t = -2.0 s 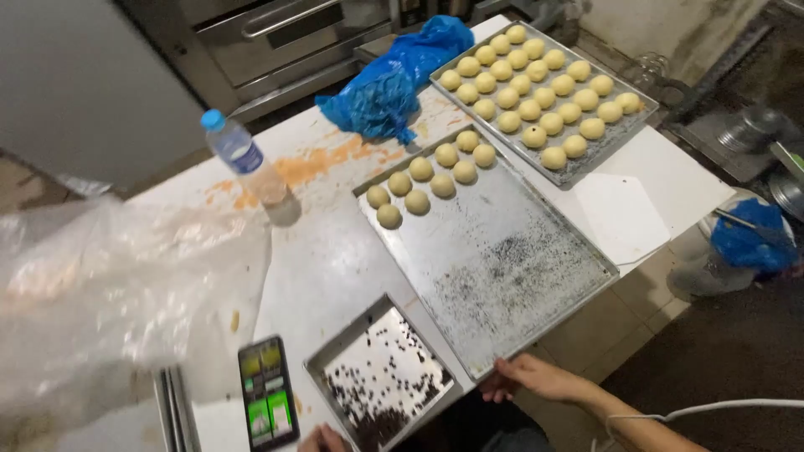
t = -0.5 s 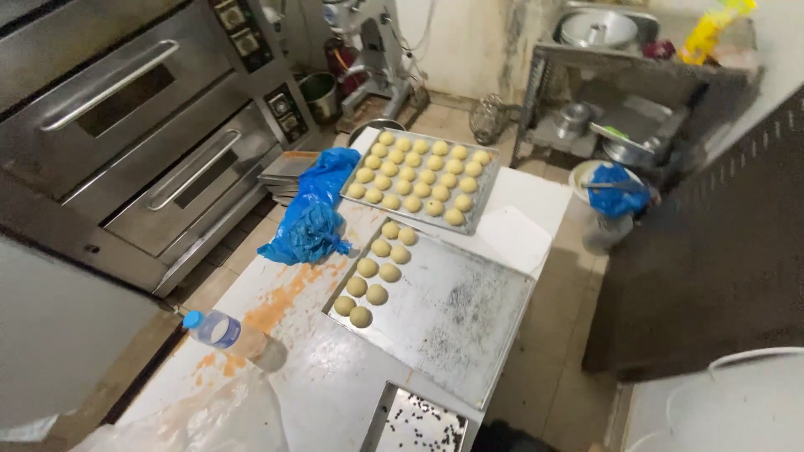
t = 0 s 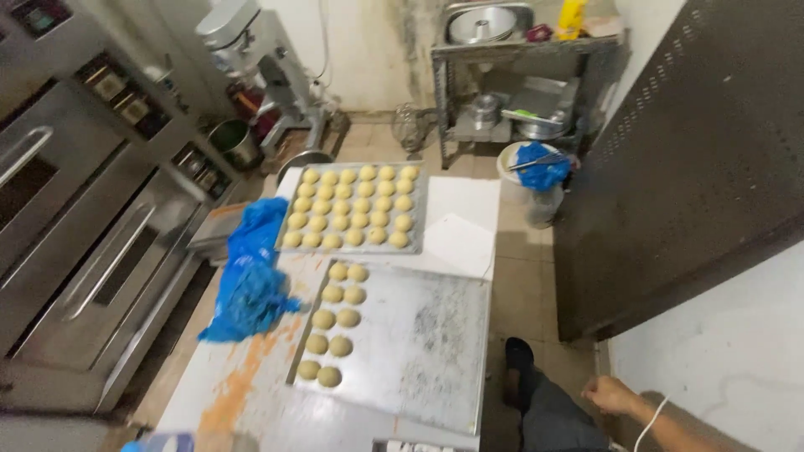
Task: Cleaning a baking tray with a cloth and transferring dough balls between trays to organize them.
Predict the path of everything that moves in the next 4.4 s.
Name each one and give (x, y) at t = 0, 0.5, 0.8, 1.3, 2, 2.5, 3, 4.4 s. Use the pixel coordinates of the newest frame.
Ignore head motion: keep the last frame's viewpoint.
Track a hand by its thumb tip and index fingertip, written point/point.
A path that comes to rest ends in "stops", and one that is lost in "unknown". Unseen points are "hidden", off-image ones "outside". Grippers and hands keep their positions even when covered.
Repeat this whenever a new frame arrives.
empty deep metal tray: (540, 103) (540, 103) (540, 103) (540, 103) (540, 103) (540, 103) (531, 115) (516, 108)
right hand: (582, 392)/(584, 395) (582, 296)/(579, 301) (573, 256)/(572, 262) (575, 229)/(572, 235) (547, 139)/(557, 140) (559, 106)/(569, 107) (567, 112)/(575, 116) (577, 122)/(586, 115)

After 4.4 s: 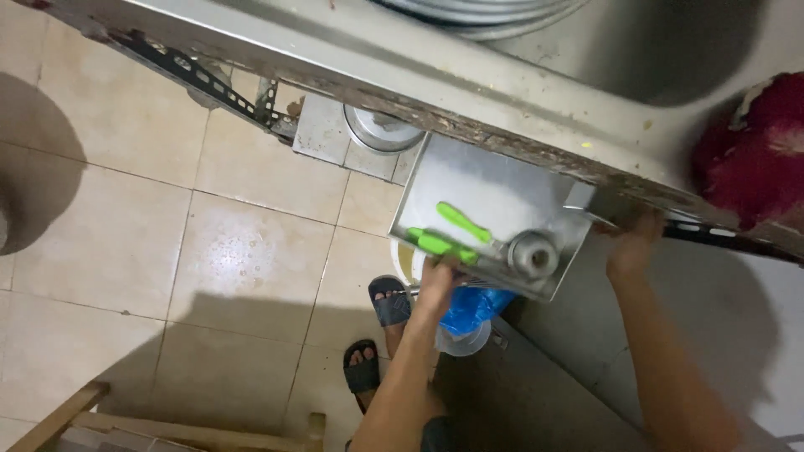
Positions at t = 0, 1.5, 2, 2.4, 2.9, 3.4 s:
empty deep metal tray: (490, 211) (396, 240) (419, 226) (432, 236) (370, 213) (236, 276)
green-handled knives: (462, 241) (462, 241) (376, 278) (394, 253) (481, 197) (571, 139)
left hand: (458, 253)/(458, 242) (370, 325)/(360, 312) (386, 314)/(374, 290) (387, 313)/(373, 292) (343, 318)/(340, 315) (280, 361)/(281, 347)
right hand: (605, 221)/(630, 192) (539, 153)/(548, 161) (388, 321)/(365, 256) (392, 278)/(394, 248) (609, 134)/(586, 151) (566, 136)/(603, 135)

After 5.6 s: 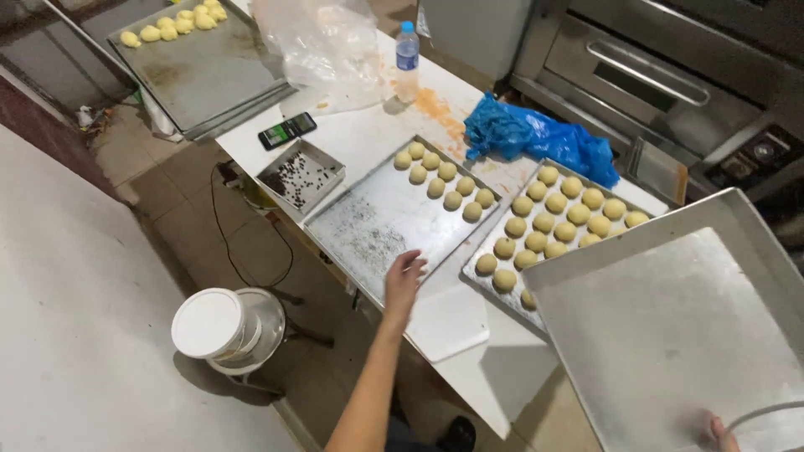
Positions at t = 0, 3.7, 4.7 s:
empty deep metal tray: (678, 339) (355, 172) (398, 270)
baking tray with ten dough balls: (402, 220) (460, 140) (447, 119)
left hand: (420, 261)/(420, 252) (290, 152)/(292, 150) (341, 155)/(347, 152)
right hand: outside/(747, 407) (484, 186)/(489, 190) (463, 209)/(479, 198)

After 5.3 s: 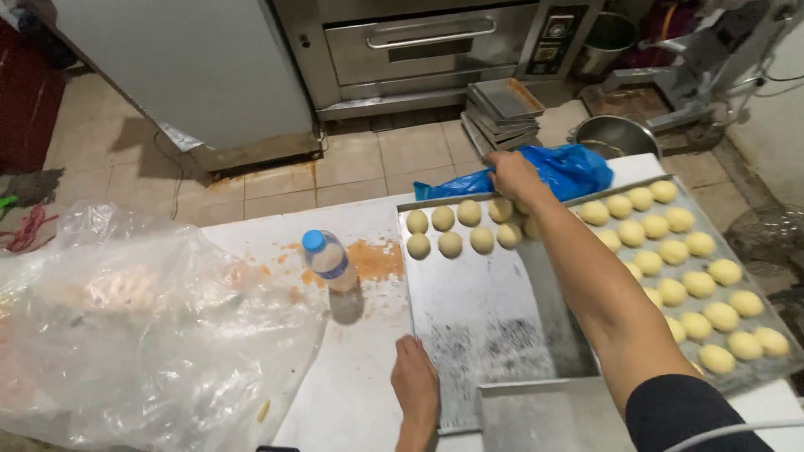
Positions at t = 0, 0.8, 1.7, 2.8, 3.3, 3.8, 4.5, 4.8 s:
empty deep metal tray: (553, 421) (553, 421) (553, 421) outside outside stops
baking tray with ten dough balls: (490, 308) (488, 327) (487, 340) stops
crumpled blue plastic cloth: (502, 178) (485, 192) (541, 288) (674, 335) (509, 411) (509, 411) (498, 397) (523, 366)
square tin of chocolate chips: outside outside outside outside outside outside (251, 281) (245, 285)
left hand: (420, 344)/(421, 349) (420, 383)/(419, 386) (499, 429)/(495, 431) outside/(648, 435) outside outside (214, 300)/(199, 305) (370, 356)/(352, 337)
right hand: (490, 177)/(485, 159) (492, 180)/(495, 179) (597, 254)/(593, 267) (756, 325)/(724, 307) (598, 419)/(586, 382) outside/(587, 451) (464, 417)/(465, 372) (492, 358)/(503, 328)

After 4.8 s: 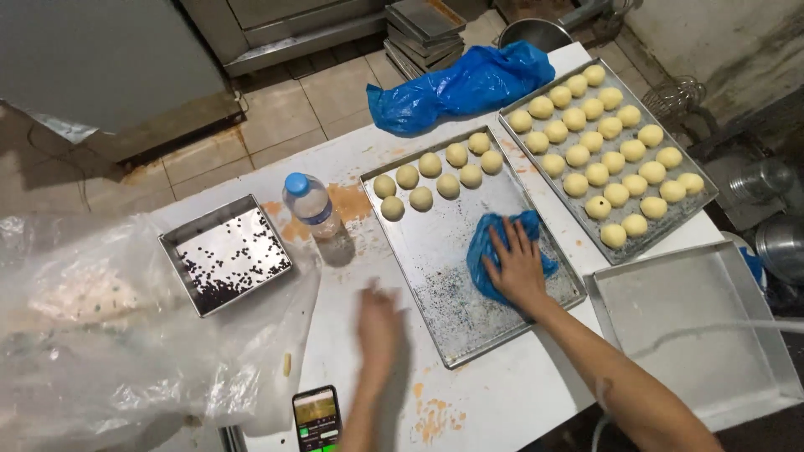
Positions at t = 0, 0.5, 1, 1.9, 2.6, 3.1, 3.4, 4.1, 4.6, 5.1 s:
empty deep metal tray: (691, 336) (691, 336) (691, 336) (691, 336) (691, 354) (696, 281) (716, 323) (704, 305) (704, 305) (691, 307)
baking tray with ten dough balls: (471, 245) (472, 242) (466, 240) (468, 233) (448, 227) (446, 236) (444, 244) (448, 237) stops
crumpled blue plastic cloth: (506, 257) (489, 234) (513, 211) (437, 252) (494, 268) (494, 268) (494, 268) (494, 268) (633, 261) (676, 254)
left hand: (375, 284)/(351, 274) (413, 279)/(404, 263) (411, 282)/(403, 266) (411, 279)/(402, 265) (404, 283)/(391, 269) (391, 279)/(385, 264) (385, 283)/(379, 268) (390, 282)/(378, 267) (512, 311)/(506, 294) (637, 316)/(631, 317)
right hand: (481, 256)/(485, 228) (449, 241)/(456, 213) (485, 226)/(486, 202) (428, 276)/(416, 261) (713, 333)/(708, 330) (639, 330)/(625, 310) (658, 330)/(650, 314) (583, 301)/(597, 268) (646, 271)/(653, 248) (652, 261)/(669, 247)

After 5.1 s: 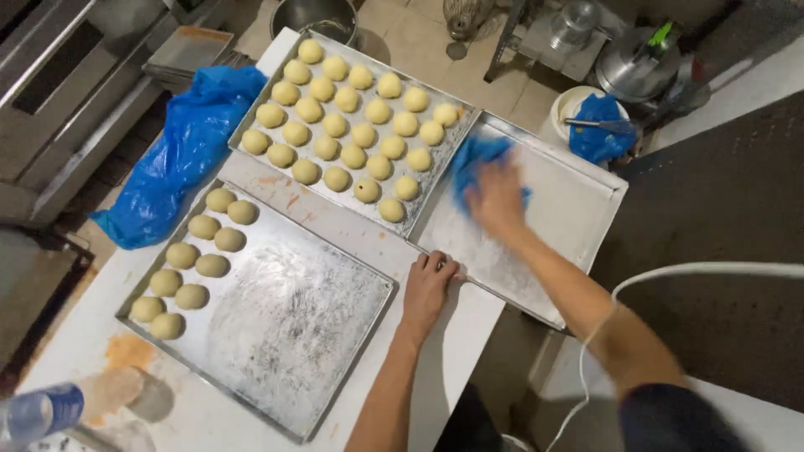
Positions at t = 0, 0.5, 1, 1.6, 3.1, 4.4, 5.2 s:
empty deep metal tray: (521, 220) (516, 213) (513, 219) (511, 228) (509, 228) (507, 258) (507, 258)
crumpled blue plastic cloth: (487, 176) (505, 258) (535, 288) (504, 173) (280, 380) stops
dough ball: (392, 210) (392, 210) (392, 210) (392, 210) (392, 210) (388, 217) (408, 259)
left hand: (457, 274)/(457, 276) (458, 274)/(453, 278) (462, 279)/(450, 280) (461, 282)/(449, 282) (424, 345)/(405, 324) (393, 223)/(383, 205) (446, 242)/(431, 220)
right hand: (461, 203)/(468, 180) (499, 269)/(499, 252) (529, 274)/(543, 279) (479, 178)/(485, 156) (478, 271)/(483, 238) (413, 205)/(398, 189) (411, 179)/(399, 162)

